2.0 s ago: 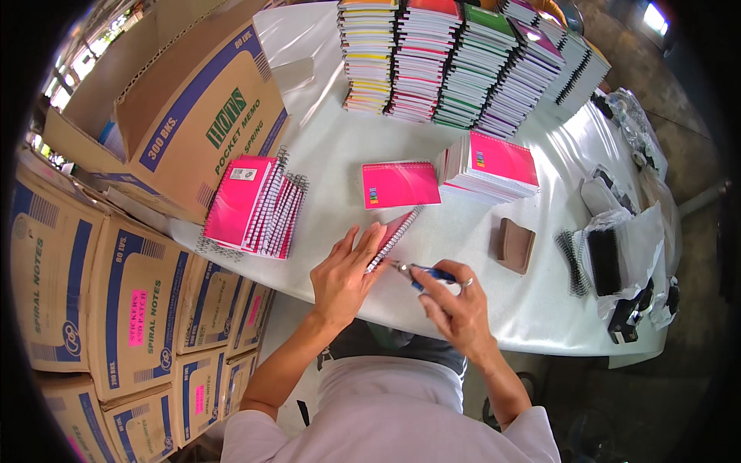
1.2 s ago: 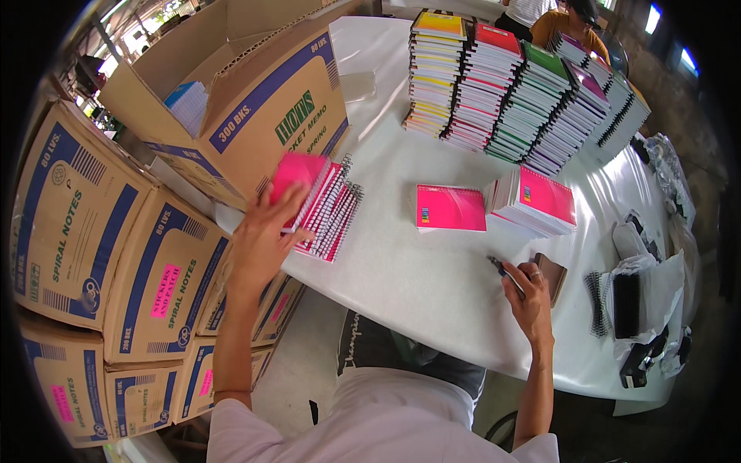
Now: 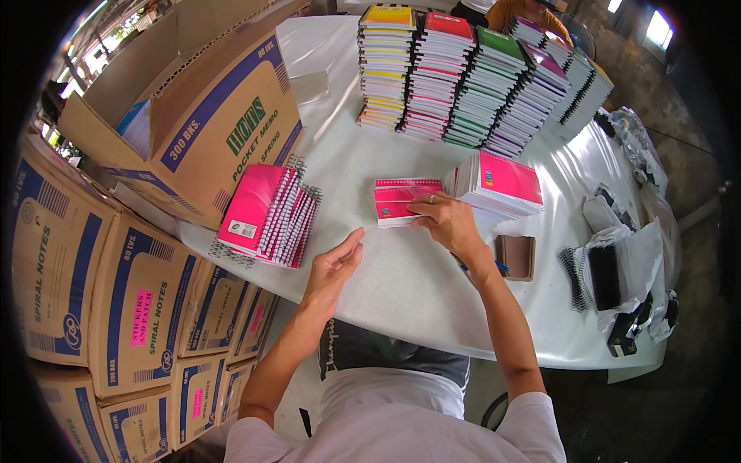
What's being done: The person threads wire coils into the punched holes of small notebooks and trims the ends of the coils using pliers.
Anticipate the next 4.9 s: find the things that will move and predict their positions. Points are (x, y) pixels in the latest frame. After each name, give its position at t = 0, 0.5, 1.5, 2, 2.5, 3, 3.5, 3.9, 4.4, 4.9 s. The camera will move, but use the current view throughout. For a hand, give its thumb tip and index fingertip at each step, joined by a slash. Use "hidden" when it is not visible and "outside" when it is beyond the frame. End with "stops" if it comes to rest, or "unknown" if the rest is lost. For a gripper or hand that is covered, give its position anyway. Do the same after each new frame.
brown pad: (515, 257) (515, 257) (515, 257) (515, 257) (515, 257) (515, 257) (516, 256) (460, 295) (463, 286) (448, 286)
pink pocket notebook: (405, 203) (405, 210) (431, 299) (436, 299) (433, 297) (431, 297) (418, 305) (415, 297) (417, 291) (412, 286)
wire coil: hidden hidden hidden (570, 258) (471, 297) (470, 300) (467, 317) (460, 309) (462, 311) (449, 300)
left hand: (360, 253)/(358, 231) (360, 223)/(379, 222) (427, 305)/(444, 270) (428, 302)/(447, 268) (430, 299)/(450, 267) (435, 302)/(445, 268) (436, 331)/(455, 296) (420, 311)/(436, 254) (418, 304)/(430, 245) (410, 292)/(403, 222)
right hand: (415, 222)/(412, 207) (420, 236)/(413, 219) (527, 270)/(531, 263) (573, 258)/(576, 256) (467, 302)/(462, 291) (463, 305)/(467, 293) (518, 288)/(514, 256) (478, 300)/(462, 289) (485, 293)/(459, 286) (457, 287)/(445, 281)

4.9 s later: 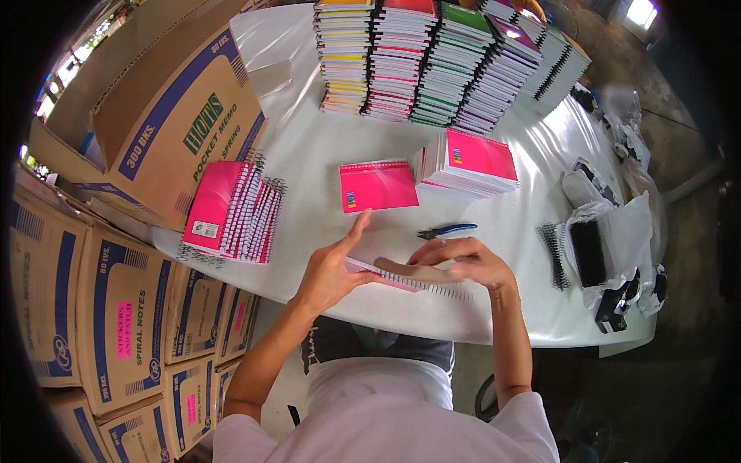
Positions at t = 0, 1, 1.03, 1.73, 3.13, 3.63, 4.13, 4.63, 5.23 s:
blue-handled pliers: (445, 231) (445, 231) (445, 231) (453, 235) (403, 278) (453, 242) stops
brown pad: (417, 272) (489, 233) (504, 237) (511, 235) stops
pink pocket notebook: (380, 274) (389, 274) (390, 272) (396, 270) (324, 218) (258, 216) (215, 196) stops
pink pocket notebook: (379, 186) (379, 186) (379, 186) (379, 186) (379, 186) (379, 186) (379, 186) (375, 183) (377, 273)
wire coil: (423, 286) (396, 267) (397, 265) (402, 274) (345, 220) (272, 231) (233, 205) stops
left hand: (381, 280)/(368, 207) (372, 283)/(376, 240) (373, 282)/(377, 240) (375, 285)/(386, 260) (307, 251)/(318, 207) (229, 245)/(221, 193) (226, 247)/(220, 219) (305, 246)/(296, 213) (364, 276)/(350, 220)
right hand: (429, 271)/(417, 266) (498, 251)/(502, 236) (507, 250)/(513, 234) (458, 250)/(458, 225) (405, 282)/(395, 263) (334, 241)/(338, 172) (286, 228)/(276, 203) (403, 201)/(391, 183) (394, 280)/(400, 262)

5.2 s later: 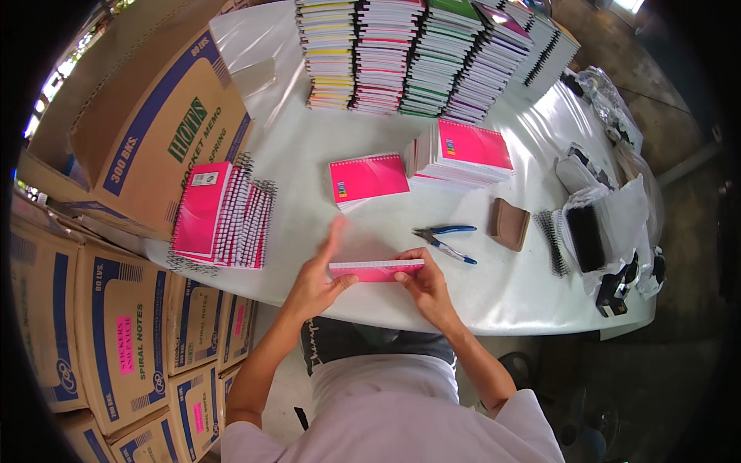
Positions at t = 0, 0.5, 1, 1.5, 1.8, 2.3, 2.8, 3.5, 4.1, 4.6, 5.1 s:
brown pad: (508, 223) (508, 223) (508, 223) (508, 223) (508, 223) (508, 223) (508, 223) (511, 220) (415, 257) (389, 249) (385, 240)
pink pocket notebook: (375, 271) (383, 276) (376, 276) (370, 275) (368, 275) (364, 282) (367, 277) (363, 276) (367, 266) (358, 259) (367, 260)
wire coil: hidden (547, 222) (532, 230) (429, 275) (441, 273) (439, 302) (451, 263) (434, 278) (434, 274) (414, 265) (401, 264)
left hand: (362, 274)/(344, 218) (400, 284)/(405, 245) (396, 283)/(400, 242) (395, 281)/(405, 241) (396, 281)/(405, 242) (396, 294)/(409, 268) (398, 285)/(405, 259) (404, 297)/(410, 269) (384, 279)/(382, 212) (367, 270)/(367, 205) (368, 266)/(343, 196)
right hand: (392, 276)/(397, 258) (543, 227)/(549, 224) (510, 233)/(505, 218) (426, 277)/(418, 270) (426, 282)/(422, 269) (443, 296)/(444, 265) (424, 280)/(420, 272) (512, 244)/(512, 217) (450, 252)/(424, 251) (412, 255)/(401, 250) (423, 244)/(403, 239)

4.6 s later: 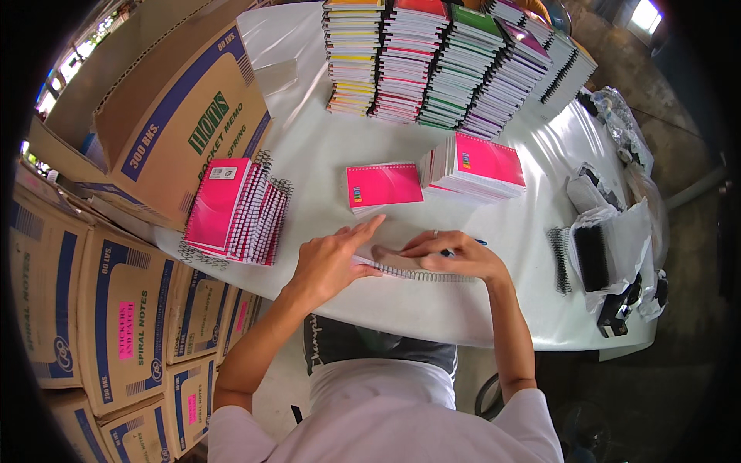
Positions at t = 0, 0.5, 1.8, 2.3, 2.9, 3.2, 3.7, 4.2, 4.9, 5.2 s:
blue-handled pliers: (463, 247) hidden (450, 246) (400, 289) (446, 254) (466, 257) stops
brown pad: (399, 258) (396, 249) (517, 232) stops
pink pocket notebook: (368, 265) (378, 267) (381, 243) (380, 236) (219, 195) (216, 203) stops
pink pocket notebook: (384, 185) (384, 185) (384, 185) (384, 185) (384, 185) (380, 185) (378, 186) (377, 186) (396, 267) (397, 272)
wire coil: (423, 275) (410, 273) (385, 241) (385, 240) (237, 202) (240, 207) (240, 207) (240, 207) hidden hidden
left hand: (376, 276)/(380, 213) (377, 273)/(358, 203) (373, 267)/(366, 233) (363, 273)/(371, 235) (238, 254)/(224, 197) (282, 260)/(269, 199) (324, 256)/(336, 232) (332, 254)/(340, 231) (370, 272)/(366, 227) (393, 271)/(402, 228)
right hand: (422, 265)/(410, 260) (433, 255)/(413, 249) (451, 262)/(452, 234) (397, 306)/(393, 277) (456, 260)/(455, 241) (396, 208)/(388, 188) (388, 202)/(383, 190) (395, 200)/(383, 187) (415, 276)/(426, 251) (406, 281)/(410, 266)

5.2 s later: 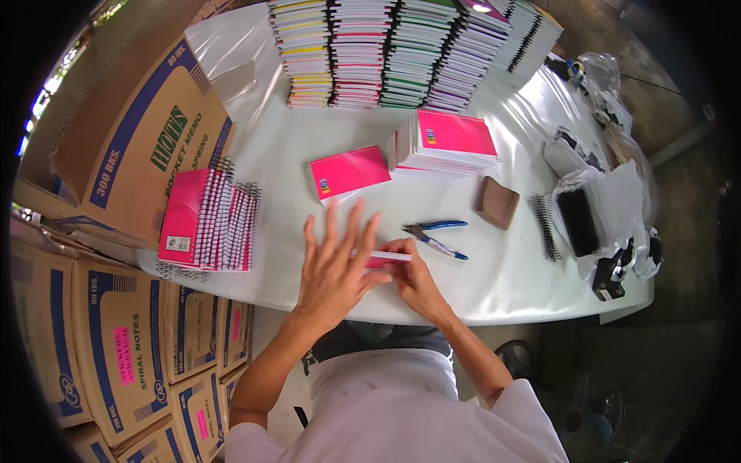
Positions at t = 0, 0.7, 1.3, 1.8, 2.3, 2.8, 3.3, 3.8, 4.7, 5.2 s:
brown pad: (497, 203) (497, 203) (497, 203) (497, 203) (496, 201) (403, 272) (396, 250) (383, 253) (356, 240) (419, 246)
pink pocket notebook: (373, 259) (381, 264) (378, 262) (378, 262) (367, 280) (362, 277) (363, 269) (349, 267) (361, 267) (355, 257)
wire coil: hidden (541, 210) (429, 263) (443, 258) (437, 270) (425, 283) (417, 274) (404, 282) (373, 264) (351, 245)
left hand: (369, 259)/(370, 214) (383, 267)/(393, 228) (385, 264)/(394, 226) (386, 262)/(389, 224) (397, 282)/(412, 244) (371, 291)/(373, 234) (372, 281)/(372, 216) (356, 280)/(347, 205) (351, 274)/(325, 207) (341, 263)/(338, 234)
right hand: (386, 267)/(388, 252) (546, 201)/(547, 194) (422, 269)/(412, 257) (416, 261)/(417, 249) (493, 229)/(490, 197) (428, 285)/(398, 267) (407, 268)/(384, 246) (409, 264)/(373, 244) (369, 262)/(349, 235) (427, 255)/(427, 223)

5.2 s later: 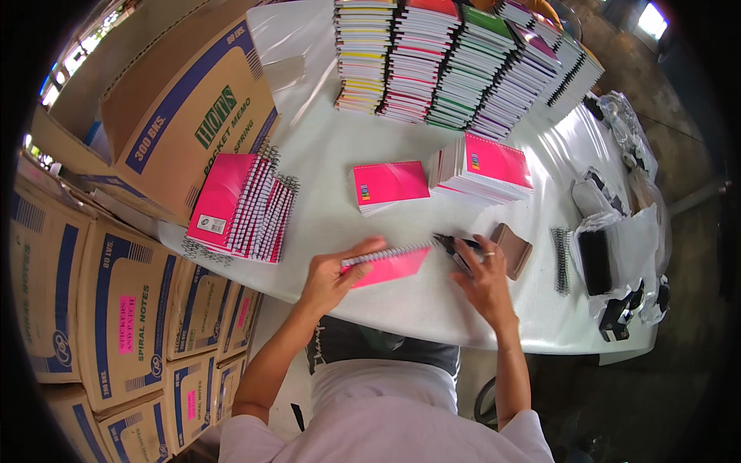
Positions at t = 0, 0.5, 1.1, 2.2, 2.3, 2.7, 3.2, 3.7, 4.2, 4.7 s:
blue-handled pliers: (457, 248) (404, 282) (467, 249) (497, 244) stops
pink pocket notebook: (388, 265) (383, 230) (300, 193) (224, 195) (222, 197) (216, 204) stops
pink pocket notebook: (390, 183) (390, 183) (390, 183) (390, 183) (390, 183) (388, 181) (386, 181) (388, 183) (378, 206) (399, 273)
wire coil: (386, 253) (388, 233) (311, 199) (250, 201) (247, 202) (241, 205) stops
left hand: (373, 268)/(375, 240) (376, 262)/(374, 224) (298, 235)/(286, 183) (234, 241)/(227, 205) (233, 240)/(227, 203) (279, 255)/(286, 227) (325, 259)/(341, 237) (335, 248)/(344, 225) (342, 201)/(359, 197) (373, 282)/(383, 242)
right hand: (454, 274)/(459, 244) (396, 298)/(392, 274) (469, 257)/(471, 235) (364, 213)/(343, 193) (373, 214)/(351, 198) (380, 207)/(363, 201) (379, 202)/(365, 196) (376, 204)/(364, 196) (370, 236)/(350, 211) (426, 286)/(446, 244)

